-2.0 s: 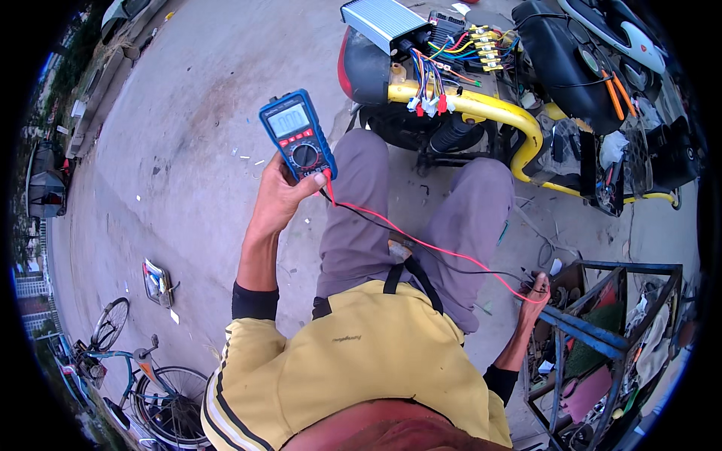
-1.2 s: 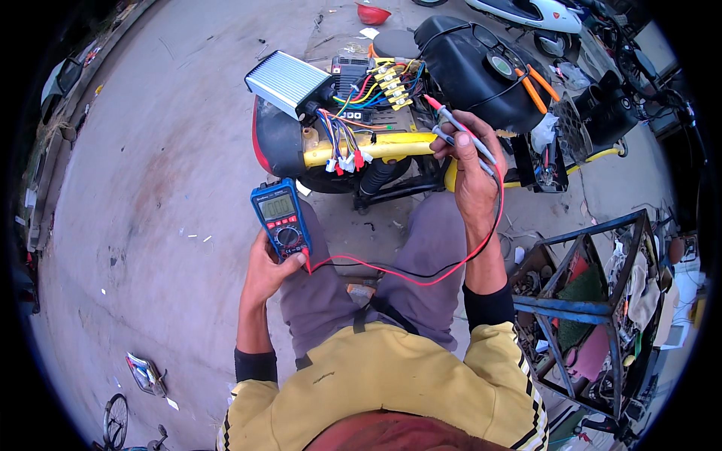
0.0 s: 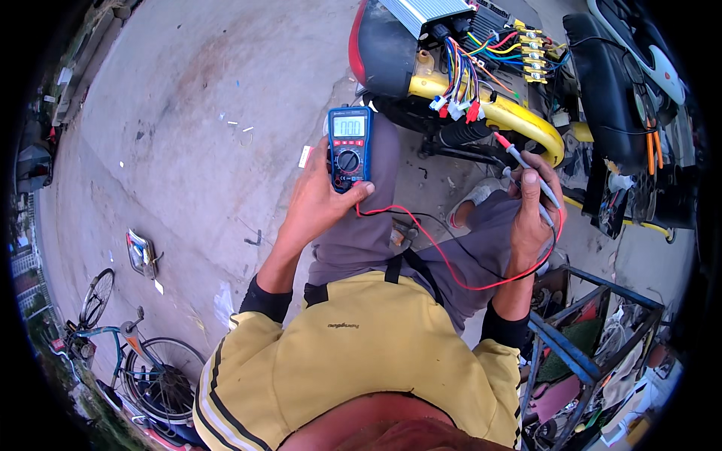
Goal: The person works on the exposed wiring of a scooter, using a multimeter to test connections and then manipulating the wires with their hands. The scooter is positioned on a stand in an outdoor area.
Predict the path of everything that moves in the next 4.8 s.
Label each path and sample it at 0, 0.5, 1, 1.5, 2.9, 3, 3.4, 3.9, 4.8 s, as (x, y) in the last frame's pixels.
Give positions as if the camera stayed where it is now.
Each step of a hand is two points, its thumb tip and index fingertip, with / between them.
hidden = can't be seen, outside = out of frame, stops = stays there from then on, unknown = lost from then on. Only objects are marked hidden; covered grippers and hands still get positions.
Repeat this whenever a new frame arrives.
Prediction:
blue digital multimeter: (350, 150) (376, 158) stops
red-tipped test probe: (523, 165) (504, 155) (502, 149) (500, 147) (493, 2) (492, 1) (495, 2) (501, 1) hidden
black-tipped test probe: (530, 198) (509, 188) (502, 179) (515, 176) (545, 125) (544, 125) (546, 127) (548, 123) (556, 125)
left hand: (367, 185)/(326, 138) (383, 198)/(337, 143) (444, 141)/(476, 112) (465, 107)/(497, 93) (511, 20)/(513, 17) (511, 18)/(513, 17) (515, 19)/(512, 15) (516, 19)/(517, 15) (523, 15)/(519, 20)
right hand: (528, 170)/(525, 154) (514, 160)/(507, 146) (512, 155)/(505, 140) (495, 170)/(516, 155) (538, 94)/(537, 93) (538, 93)/(537, 93) (541, 94)/(538, 93) (539, 92)/(541, 91) (547, 91)/(549, 91)

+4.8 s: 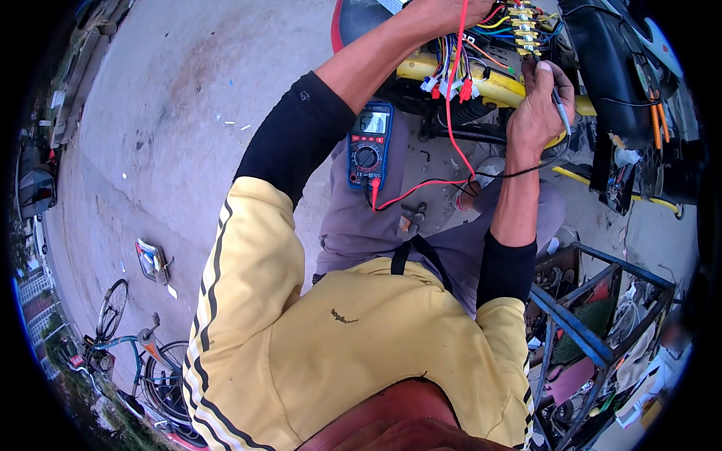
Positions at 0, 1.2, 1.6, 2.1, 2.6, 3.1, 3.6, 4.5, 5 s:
blue digital multimeter: (369, 144) (369, 144) (369, 144) (369, 144) (369, 144) (369, 144) (369, 144) (369, 144) (394, 155)
red-tipped test probe: hidden outside outside outside outside outside outside (541, 208) (458, 181)
black-tipped test probe: (556, 99) (545, 95) (541, 94) (542, 94) (541, 94) (541, 95) (552, 129) (535, 258) (461, 211)
left hand: outside outside outside outside outside outside outside (396, 190)/(338, 125) (395, 198)/(382, 155)
right hand: (543, 64)/(546, 64) (536, 63)/(536, 65) (533, 62)/(532, 63) (532, 62)/(533, 64) (532, 63)/(532, 63) (531, 62)/(531, 63) (545, 92)/(545, 87) (514, 243)/(521, 220) (451, 200)/(450, 180)

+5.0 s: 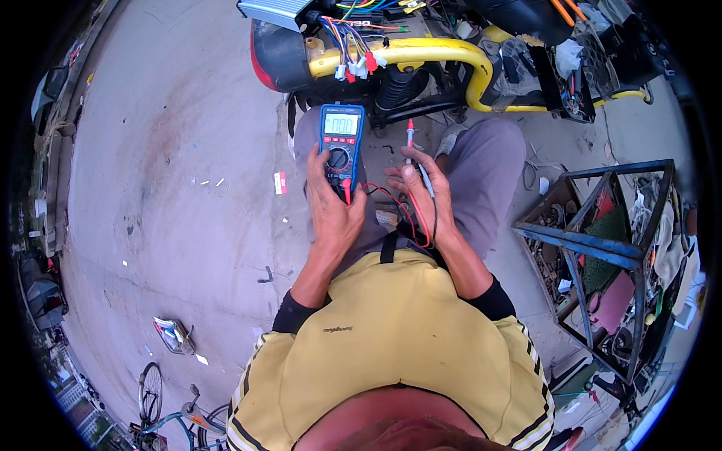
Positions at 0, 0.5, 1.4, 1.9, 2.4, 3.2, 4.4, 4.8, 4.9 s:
blue digital multimeter: (340, 147) (528, 150) (591, 163) (681, 302) (653, 250) (660, 260) stops
red-tipped test probe: (408, 149) (539, 119) hidden hidden hidden hidden hidden hidden hidden
black-tipped test probe: (423, 175) (534, 207) (589, 236) hidden hidden hidden hidden hidden hidden
left hand: (359, 186)/(329, 149) (500, 202)/(519, 158) (592, 198)/(585, 191) (553, 189)/(547, 184) (525, 178)/(521, 172) (484, 178)/(526, 195) outside outside outside
right hand: (407, 167)/(404, 152) (544, 184)/(522, 149) (606, 217)/(596, 179) (678, 329)/(678, 302) (662, 265)/(656, 260) (652, 326)/(660, 312) (563, 28)/outside (495, 19)/outside (457, 4)/outside

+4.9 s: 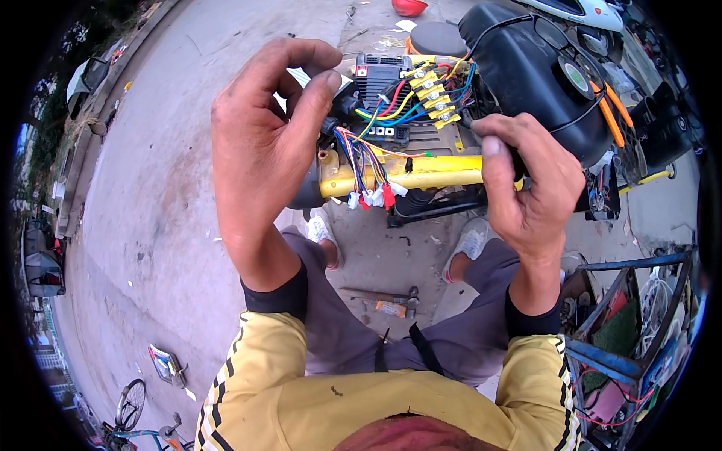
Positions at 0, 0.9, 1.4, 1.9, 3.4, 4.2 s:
wire with red connector: (388, 196) (392, 195) (404, 186) (402, 184) (398, 180) (364, 199)
left hand: (325, 82)/(325, 62) (312, 133)/(304, 136) (327, 148)/(310, 150) (345, 171)/(346, 170) (346, 156)/(340, 172) (350, 160)/(330, 138)
right hand: (493, 137)/(488, 124) (395, 182)/(404, 169) (400, 162)/(407, 157) (398, 159)/(404, 152) (385, 205)/(394, 201) (378, 222)/(373, 193)

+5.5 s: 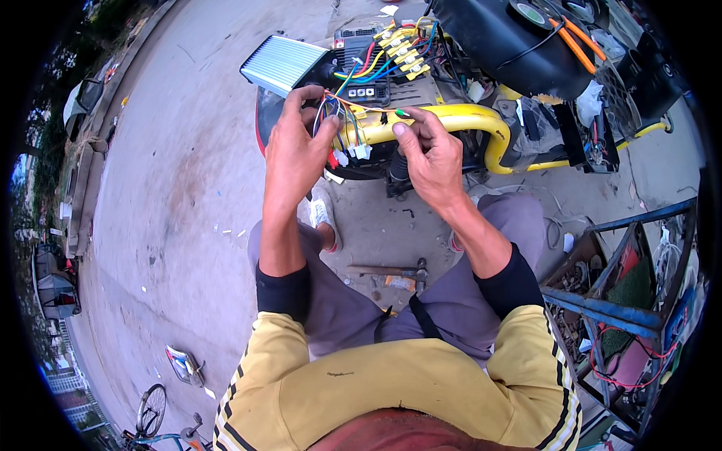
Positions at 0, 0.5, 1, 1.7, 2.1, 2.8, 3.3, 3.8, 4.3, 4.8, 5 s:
bundle of multicolored wires with connectors: (343, 129) (346, 130) (364, 148) (363, 147) (360, 150) (348, 129) stops
orange wire with green connector: (400, 113) (389, 124) (380, 132) (374, 133) (373, 138) (308, 95) stops
wire with red connector: hidden (370, 145) hidden hidden hidden (371, 135) (396, 114) (394, 113) (391, 119) (395, 111) (397, 110)
left hand: (334, 119)/(320, 95) (341, 123)/(325, 94) (370, 135)/(370, 122) (364, 134)/(363, 125) (360, 138)/(365, 127) (308, 99)/(310, 88) (302, 97)/(304, 89) stops
right hand: (396, 128)/(401, 112) (394, 132)/(393, 126) (387, 138)/(385, 139) (386, 136)/(378, 149) (382, 143)/(380, 143) (379, 139)/(385, 116) (394, 119)/(396, 107) (396, 122)/(395, 101) (387, 127)/(390, 111) (389, 121)/(395, 102) (392, 120)/(398, 99)

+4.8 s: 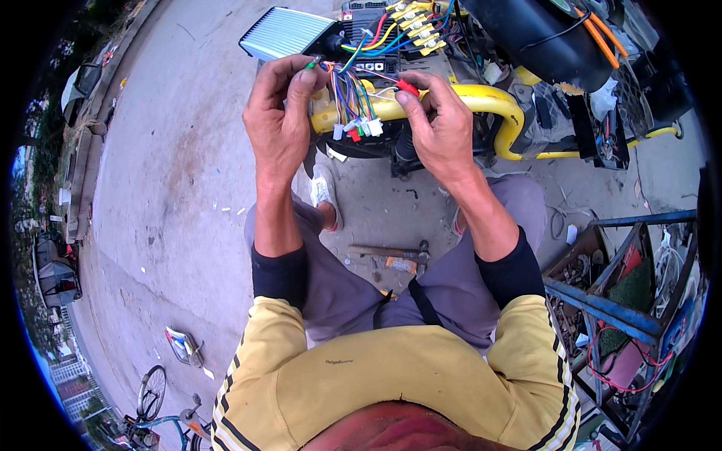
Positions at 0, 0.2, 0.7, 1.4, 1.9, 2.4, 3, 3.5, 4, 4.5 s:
orange wire with green connector: (310, 67) (310, 66) (315, 65) (318, 58) (319, 45) (411, 67) stops
wire with red connector: (407, 88) (409, 86) (392, 114) (399, 104) stops
left hand: (309, 72)/(310, 62) (309, 72)/(309, 62) (312, 75)/(313, 67) (318, 73)/(316, 60) (323, 58)/(325, 44) (360, 53)/(355, 49) outside (420, 0)/(426, 7) outside (390, 12)/(393, 15)
right hand: (400, 98)/(406, 79) (403, 97)/(410, 75) (385, 122)/(388, 102) (456, 66)/(463, 48) (458, 56)/(466, 37) (458, 62)/(461, 39) (458, 62)/(459, 41) (459, 64)/(459, 46) stops

